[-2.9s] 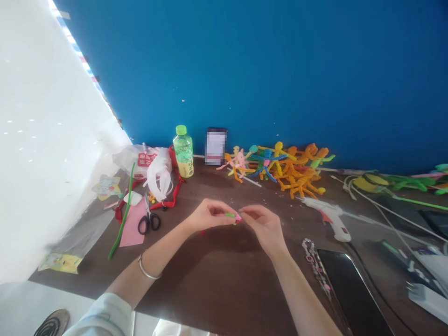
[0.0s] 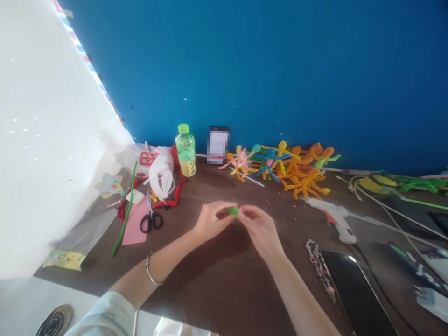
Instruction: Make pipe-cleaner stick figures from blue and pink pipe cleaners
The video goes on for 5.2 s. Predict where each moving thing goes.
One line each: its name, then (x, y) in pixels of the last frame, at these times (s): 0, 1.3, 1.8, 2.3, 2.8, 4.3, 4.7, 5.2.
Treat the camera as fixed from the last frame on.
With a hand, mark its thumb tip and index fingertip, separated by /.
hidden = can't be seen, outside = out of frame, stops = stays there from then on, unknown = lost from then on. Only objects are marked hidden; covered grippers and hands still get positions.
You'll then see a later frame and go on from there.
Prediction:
pink pipe-cleaner figure with green wrap: (232, 212) (227, 223) (226, 221) (228, 226) (228, 225) (230, 218) stops
left hand: (237, 215)/(237, 208) (237, 213)/(239, 213) (234, 209)/(237, 210) (238, 226)/(243, 223) (236, 228)/(242, 225) (234, 216)/(238, 208) (234, 216)/(238, 211) (235, 213)/(235, 210)
right hand: (240, 215)/(242, 210) (238, 217)/(239, 214) (240, 213)/(240, 212) (240, 222)/(241, 223) (239, 221)/(238, 221) (242, 214)/(243, 212) stops

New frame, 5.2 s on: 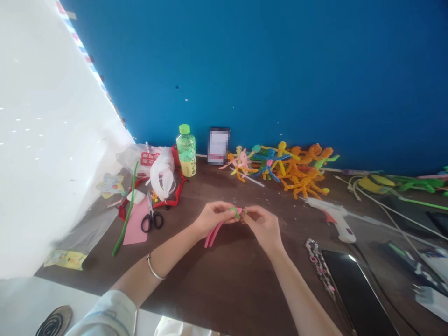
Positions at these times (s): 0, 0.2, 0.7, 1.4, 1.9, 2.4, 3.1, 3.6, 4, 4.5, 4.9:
pink pipe-cleaner figure with green wrap: (230, 217) (230, 219) (241, 224) (233, 212) (228, 216) (230, 219) (228, 221) (232, 216) (220, 208) (219, 210) (223, 216)
left hand: (235, 213)/(235, 210) (234, 213)/(235, 211) (242, 229)/(244, 222) (238, 215)/(239, 210) (233, 210)/(237, 207) (234, 211)/(239, 208) (234, 211)/(239, 211) (234, 212)/(238, 213) (223, 199)/(226, 199) (224, 201)/(227, 201) (228, 208)/(233, 210)

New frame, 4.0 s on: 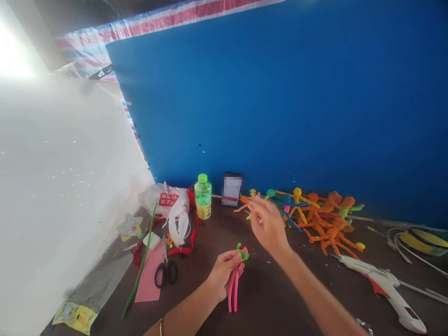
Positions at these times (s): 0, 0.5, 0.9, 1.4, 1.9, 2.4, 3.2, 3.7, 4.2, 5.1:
pink pipe-cleaner figure with green wrap: (238, 265) (238, 268) (242, 277) (245, 285) (244, 283) (244, 282) (246, 285) (247, 281) (243, 279) (243, 276)
left hand: (242, 255)/(244, 253) (243, 258)/(245, 256) (248, 267)/(253, 268) (253, 275)/(257, 280) (254, 277)/(258, 283) (252, 271)/(254, 286) (253, 276)/(257, 290) (260, 285)/(260, 284) (250, 269)/(256, 273) (247, 264)/(250, 258)
right hand: (252, 211)/(245, 203) (227, 175)/(216, 171) (256, 261)/(247, 258) (259, 286)/(254, 270) (258, 281)/(254, 275) (255, 281)/(254, 271) (257, 285)/(258, 278) (260, 275)/(258, 271) (256, 274)/(258, 270) (258, 276)/(252, 276)

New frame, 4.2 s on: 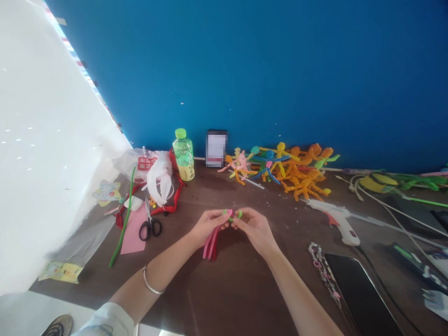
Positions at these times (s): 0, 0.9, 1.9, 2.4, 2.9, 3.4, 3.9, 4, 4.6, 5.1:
pink pipe-cleaner figure with green wrap: (223, 223) (222, 221) (225, 231) (228, 223) (227, 219) (227, 217) (225, 229) (225, 229) (225, 234) (223, 237)
left hand: (229, 215)/(234, 218) (227, 211)/(230, 207) (233, 223)/(237, 223) (237, 227)/(235, 222) (234, 223)/(234, 217) (232, 219)/(232, 211) (232, 219)/(235, 219) (233, 220)/(237, 221) (235, 226)/(238, 229) (235, 228)/(236, 234)
right hand: (234, 218)/(236, 215) (236, 220)/(230, 220) (235, 221)/(237, 219) (236, 218)/(235, 216) (234, 217)/(233, 218) (235, 217)/(234, 216) (237, 222)/(236, 219) (237, 225)/(234, 219) (236, 229)/(233, 228) (238, 231)/(236, 238)

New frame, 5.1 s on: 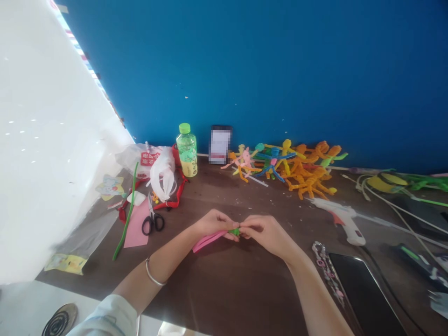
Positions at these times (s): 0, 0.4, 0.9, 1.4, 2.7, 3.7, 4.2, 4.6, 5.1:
pink pipe-cleaner figure with green wrap: (227, 233) (226, 235) (224, 227) (225, 224) (238, 217) (240, 214) (223, 200) (211, 194) (213, 195)
long green pipe cleaner: (130, 212) (130, 212) (130, 212) (130, 212) (130, 212) (130, 212) (130, 212) (130, 212) (132, 202)
left hand: (239, 224)/(240, 230) (239, 227)/(238, 233) (234, 216)/(237, 221) (233, 211)/(239, 217) (233, 219)/(237, 218) (240, 221)/(241, 214) (224, 201)/(227, 202) (214, 193)/(217, 197) (214, 194)/(220, 195)
right hand: (242, 228)/(239, 235) (242, 232)/(239, 236) (238, 222)/(235, 225) (242, 217)/(238, 217) (249, 219)/(246, 214) (255, 212)/(250, 207) (247, 215)/(241, 209) (171, 246)/(160, 245) (109, 250)/(102, 254)

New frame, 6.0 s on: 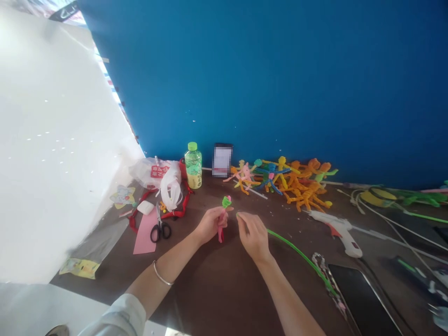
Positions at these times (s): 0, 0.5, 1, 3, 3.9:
pink pipe-cleaner figure with green wrap: (225, 210) (222, 208) (225, 203) (243, 208) (245, 210)
long green pipe cleaner: (294, 247) (288, 249) (280, 238) (263, 240) (263, 240)
white hot glue gun: (340, 228) (340, 228) (340, 228) hidden (294, 222)
left hand: (224, 208)/(232, 208) (223, 203)/(226, 208) (230, 195)/(235, 194) (245, 206)/(245, 216) (244, 211)/(245, 217)
right hand: (241, 219)/(236, 211) (242, 217)/(238, 205) (243, 201)/(241, 200) unknown

